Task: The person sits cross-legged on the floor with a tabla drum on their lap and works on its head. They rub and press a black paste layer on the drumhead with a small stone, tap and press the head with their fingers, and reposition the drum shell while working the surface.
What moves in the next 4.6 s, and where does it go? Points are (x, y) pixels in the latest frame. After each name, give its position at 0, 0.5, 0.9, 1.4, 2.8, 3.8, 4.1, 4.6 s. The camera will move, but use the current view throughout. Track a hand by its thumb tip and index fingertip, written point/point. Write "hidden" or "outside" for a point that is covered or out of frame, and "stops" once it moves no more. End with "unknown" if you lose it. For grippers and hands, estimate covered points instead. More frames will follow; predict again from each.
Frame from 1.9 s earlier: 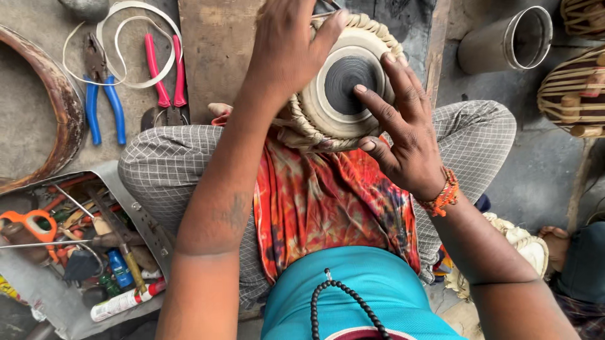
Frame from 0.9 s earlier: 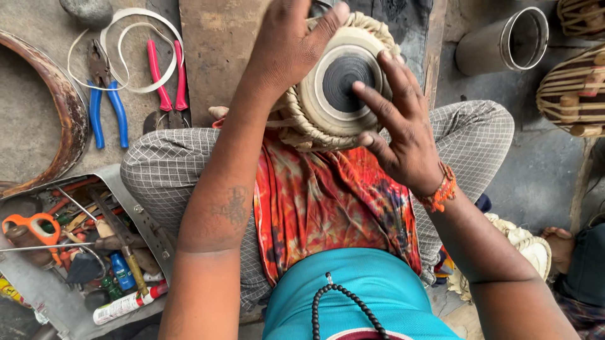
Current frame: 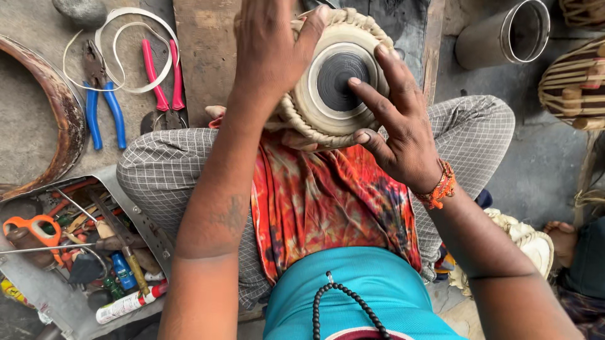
left hand: (326, 8)/outside (339, 9)/(333, 5) (323, 8)/(304, 5) (334, 9)/outside (337, 14)/outside (339, 14)/(344, 5) (336, 14)/(341, 6) (325, 14)/(304, 0)
right hand: (352, 137)/(351, 83) (339, 135)/(345, 79) (339, 129)/(348, 73) (343, 134)/(344, 83) (340, 128)/(346, 74) (342, 142)/(343, 87) (340, 135)/(346, 80) (351, 142)/(354, 89)

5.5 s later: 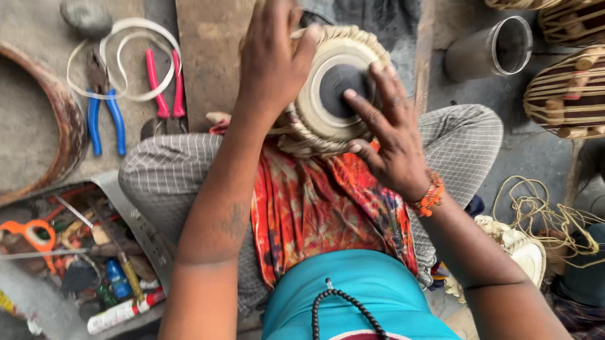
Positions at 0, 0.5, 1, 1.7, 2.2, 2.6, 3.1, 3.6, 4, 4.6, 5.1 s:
left hand: (315, 28)/(299, 21) (328, 28)/(332, 23) (322, 24)/(301, 5) (318, 26)/(310, 23) (329, 22)/(331, 18) (312, 23)/(297, 16) (330, 27)/(330, 15) (326, 24)/(328, 16) (325, 23)/(327, 15) (323, 25)/(324, 15) (318, 26)/(321, 15)
right hand: (345, 143)/(346, 94) (336, 142)/(343, 89) (348, 148)/(351, 97) (339, 138)/(344, 89) (329, 134)/(337, 82) (366, 95)/(373, 51) (335, 138)/(336, 88) (333, 134)/(337, 84) (333, 134)/(339, 85) (330, 140)/(335, 89) (327, 135)/(338, 81)

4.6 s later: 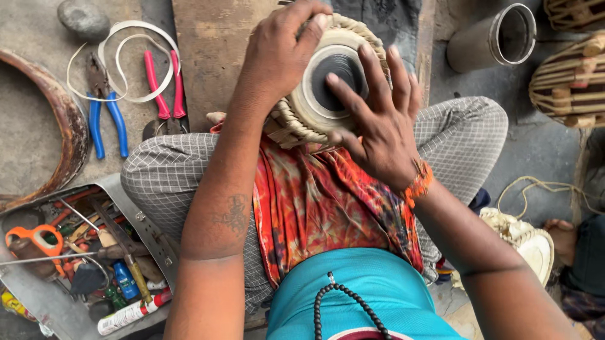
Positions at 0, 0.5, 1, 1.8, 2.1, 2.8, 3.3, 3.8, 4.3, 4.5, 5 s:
small tabla drum with black-centred head: (330, 85) (329, 85) (331, 85) (322, 90) (319, 89) (316, 91) stops
navy, red and yellow cloth: (443, 267) (443, 267) (443, 267) (443, 267) (443, 267) (443, 267) (458, 265) (467, 259) (460, 262) stops
left hand: (323, 20)/(323, 9) (317, 20)/(320, 9) (311, 22)/(316, 13) (299, 12)/(306, 22) (296, 13)/(304, 23) (292, 11)/(301, 19) (285, 8)/(297, 15) (279, 7)/(292, 16) stops

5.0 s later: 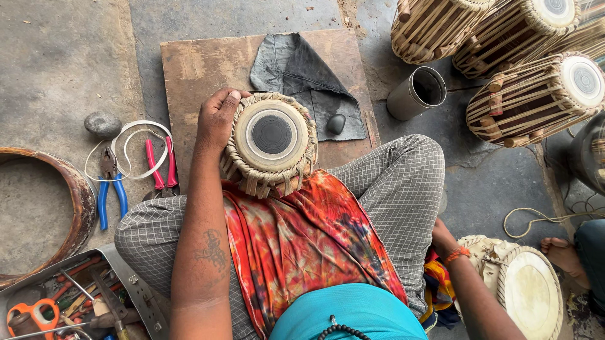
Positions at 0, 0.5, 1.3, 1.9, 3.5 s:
navy, red and yellow cloth: (438, 281) (436, 289) (434, 280) (437, 282) (430, 213)
left hand: (237, 94)/(248, 98) (240, 97)/(249, 100) (316, 145)/(314, 105) (311, 127)/(282, 86) unknown
right hand: (414, 213)/(406, 209) (416, 218)/(416, 212) (408, 221)/(406, 218) (412, 223)/(408, 218) (286, 183)/(317, 108)

